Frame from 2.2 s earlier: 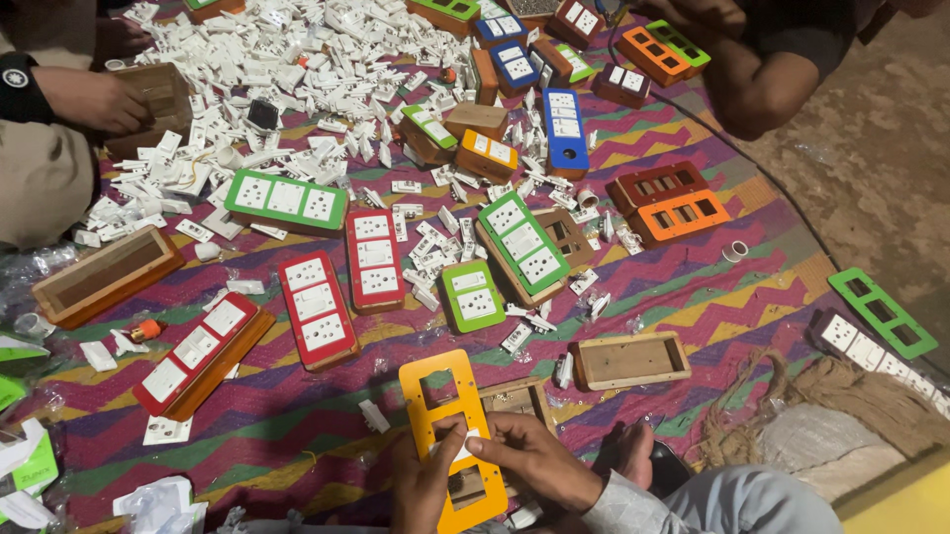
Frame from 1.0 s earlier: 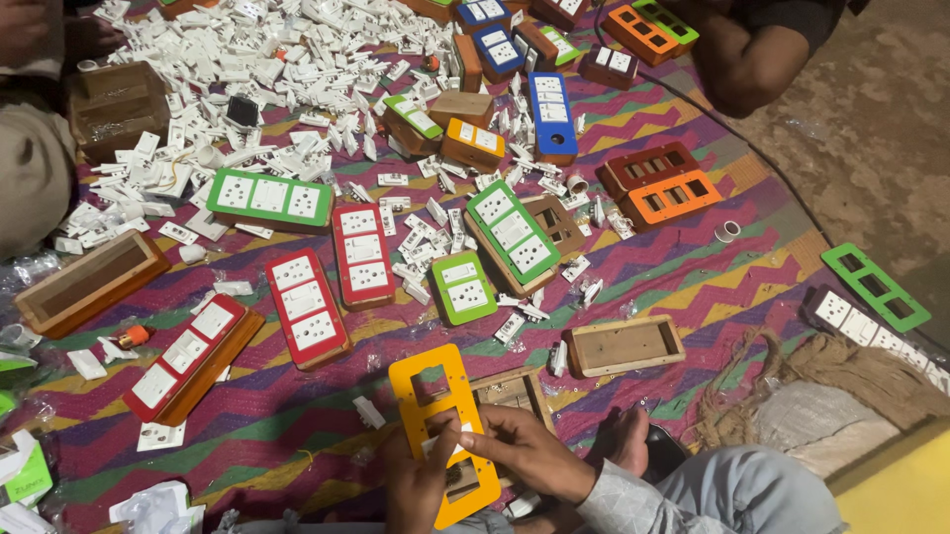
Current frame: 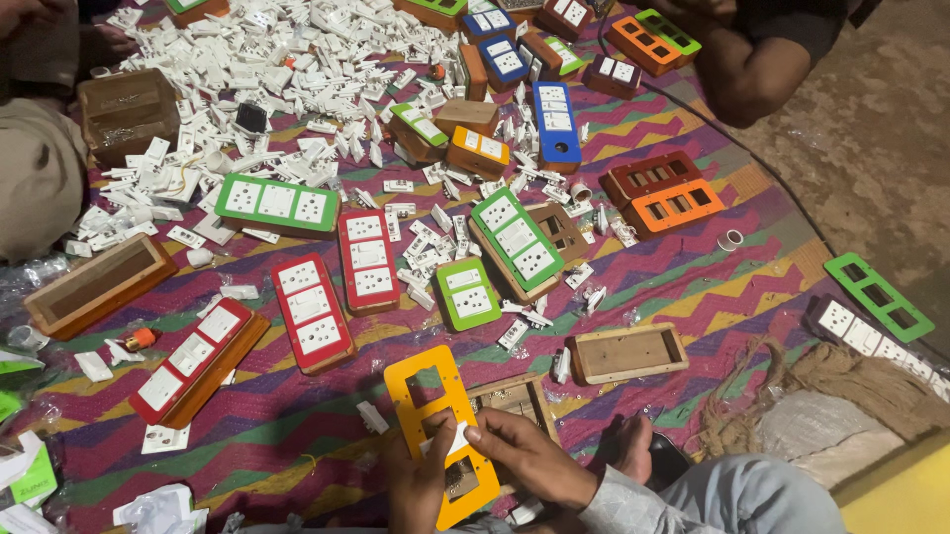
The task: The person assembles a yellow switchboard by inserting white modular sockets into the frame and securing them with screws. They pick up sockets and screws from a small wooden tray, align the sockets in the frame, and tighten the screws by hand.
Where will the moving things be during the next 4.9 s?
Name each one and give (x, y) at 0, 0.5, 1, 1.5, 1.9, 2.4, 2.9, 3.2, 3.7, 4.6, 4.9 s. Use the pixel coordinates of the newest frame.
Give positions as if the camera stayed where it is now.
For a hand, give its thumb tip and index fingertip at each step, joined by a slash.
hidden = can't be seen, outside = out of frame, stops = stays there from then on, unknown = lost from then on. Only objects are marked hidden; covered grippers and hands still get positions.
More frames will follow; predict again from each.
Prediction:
yellow switchboard frame: (441, 435) (446, 438) (446, 440) (462, 412) (502, 423) (520, 455) (445, 416) (428, 408) (420, 409) (450, 419) (458, 423)
white modular switch: (450, 439) (455, 442) (455, 444) (468, 413) (514, 425) (526, 455) (443, 410) (433, 402) (424, 398) (453, 407) (461, 413)
left hand: (449, 425)/(446, 418) (453, 430)/(452, 424) (453, 432)/(449, 424) (443, 421)/(397, 385) (522, 477)/(511, 411) (531, 499)/(520, 434) (448, 428)/(439, 398) (408, 421)/(436, 402) (390, 416)/(431, 399) (414, 419)/(460, 410) (420, 423)/(463, 416)
right hand: (471, 432)/(468, 451) (474, 437)/(464, 450) (475, 436)/(472, 453) (497, 401)/(483, 419) (521, 391)/(527, 397) (534, 370)/(535, 408) (526, 407)/(522, 400) (506, 434)/(499, 425) (511, 434)/(507, 430) (503, 405)/(502, 397) (491, 416)/(491, 406)

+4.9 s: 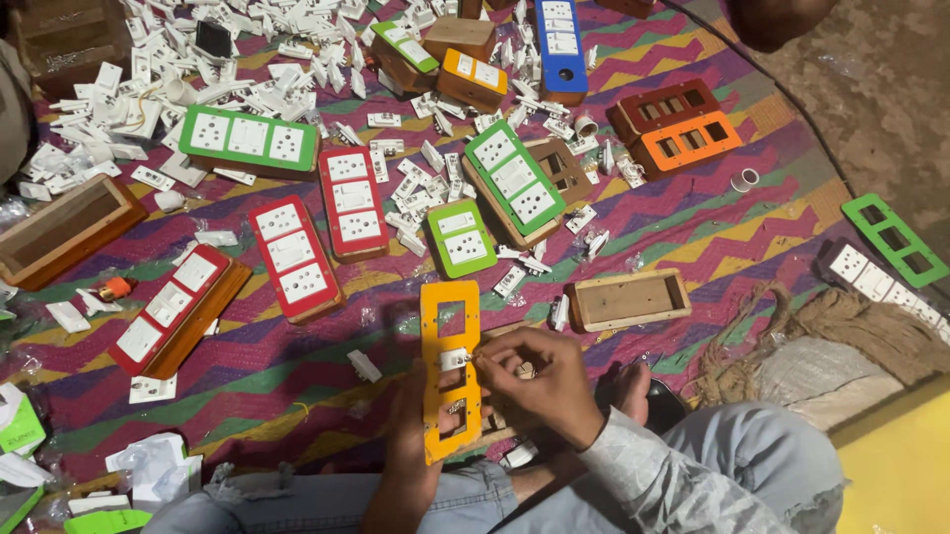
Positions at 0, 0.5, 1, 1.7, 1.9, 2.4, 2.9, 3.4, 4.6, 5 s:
right hand: (485, 362)/(485, 353) (480, 366)/(479, 349) (480, 367)/(482, 354) (467, 386)/(474, 370) (461, 392)/(472, 360) (463, 391)/(470, 367) (462, 390)/(468, 371) (465, 386)/(470, 367) (463, 387)/(472, 355) (464, 386)/(470, 362)

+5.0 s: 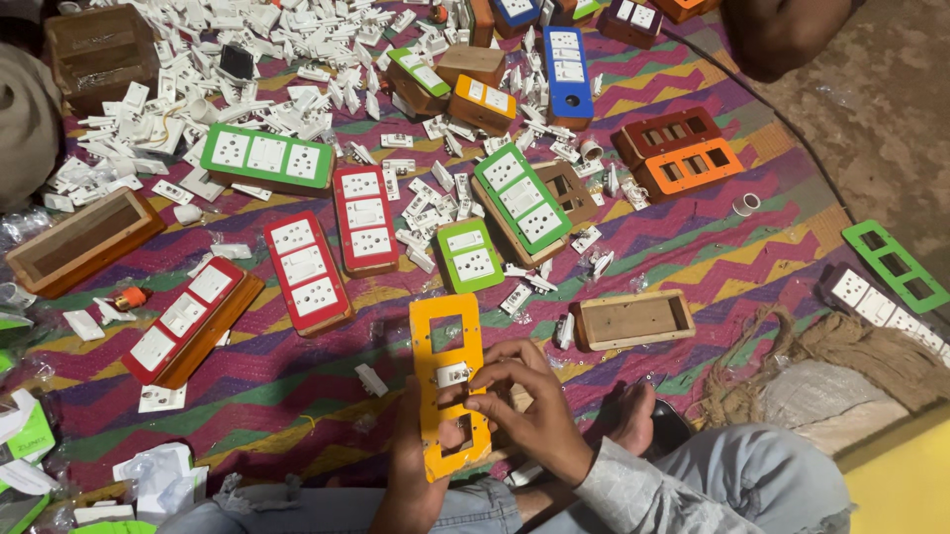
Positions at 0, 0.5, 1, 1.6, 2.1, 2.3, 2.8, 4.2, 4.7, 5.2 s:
yellow switchboard frame: (450, 386) (451, 386) (451, 385) (452, 386) (453, 388) (454, 388) (454, 386) (480, 377) (477, 379) (471, 384)
white modular switch: (453, 375) (454, 375) (454, 375) (455, 376) (458, 378) (457, 378) (457, 376) (477, 371) (476, 375) (469, 381)
left hand: (404, 385)/(460, 382) (407, 384)/(468, 373) (408, 384)/(463, 373) (408, 383)/(469, 374) (410, 382)/(470, 371) (409, 382)/(468, 373) (420, 390)/(456, 377) (473, 398)/(465, 368) (464, 393)/(460, 374) (454, 389)/(455, 388)
right hand: (471, 403)/(477, 379) (470, 403)/(479, 368) (471, 404)/(479, 382) (471, 402)/(478, 368) (470, 401)/(479, 372) (471, 400)/(480, 372) (474, 395)/(489, 384) (500, 363)/(489, 361) (496, 367)/(487, 364) (503, 369)/(484, 372)

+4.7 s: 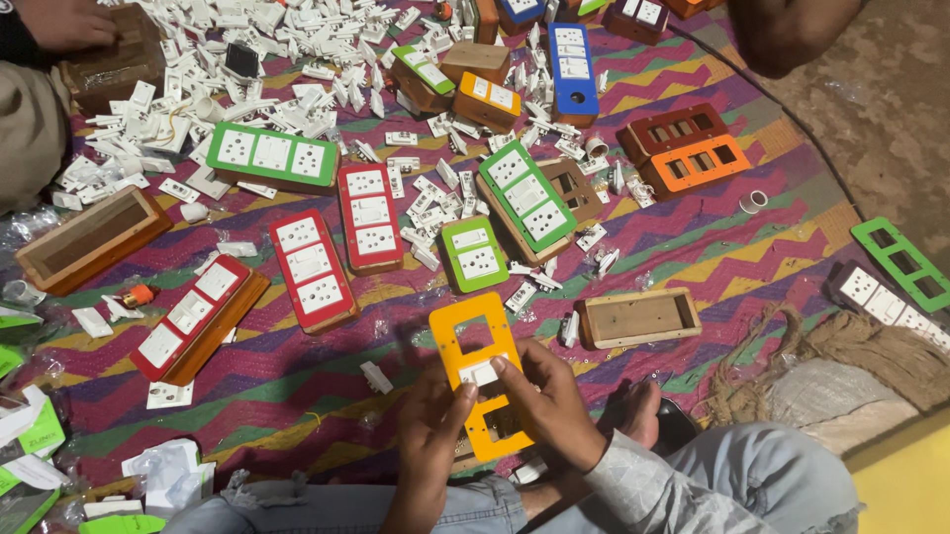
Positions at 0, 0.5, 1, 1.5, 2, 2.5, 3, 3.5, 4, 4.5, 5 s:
left hand: (469, 390)/(465, 371) (459, 386)/(459, 386) (461, 387)/(461, 379) (463, 387)/(459, 378) (462, 387)/(456, 388) stops
right hand: (501, 365)/(492, 362) (508, 367)/(489, 370) (490, 374)/(483, 365) (500, 368)/(484, 359) (490, 382)/(483, 365) (492, 379)/(482, 366) (488, 382)/(483, 368) stops

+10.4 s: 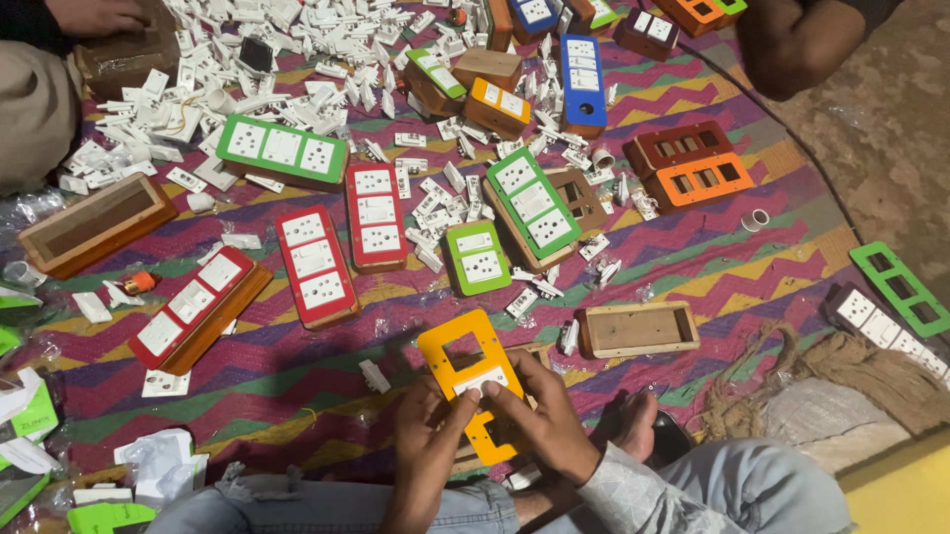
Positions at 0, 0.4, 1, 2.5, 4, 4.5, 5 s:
yellow switchboard frame: (478, 386) (478, 385) (478, 385) (449, 382) (470, 385) (475, 381) (479, 391)
white modular switch: (479, 383) (479, 381) (479, 382) (449, 375) (474, 382) (479, 376) (485, 388)
white modular switch: (521, 303) (521, 303) (521, 303) (521, 303) (525, 296) (578, 339) (505, 370)
left hand: (471, 396)/(463, 385) (469, 392)/(464, 387) (469, 394)/(460, 388) (456, 393)/(448, 378) (441, 384)/(443, 368) (440, 387)/(437, 365) (452, 402)/(454, 377)
right hand: (490, 387)/(484, 370) (490, 387)/(484, 372) (490, 387)/(483, 367) (501, 363)/(494, 351) (531, 305)/(526, 284) (574, 362)/(593, 330) (507, 391)/(526, 380)

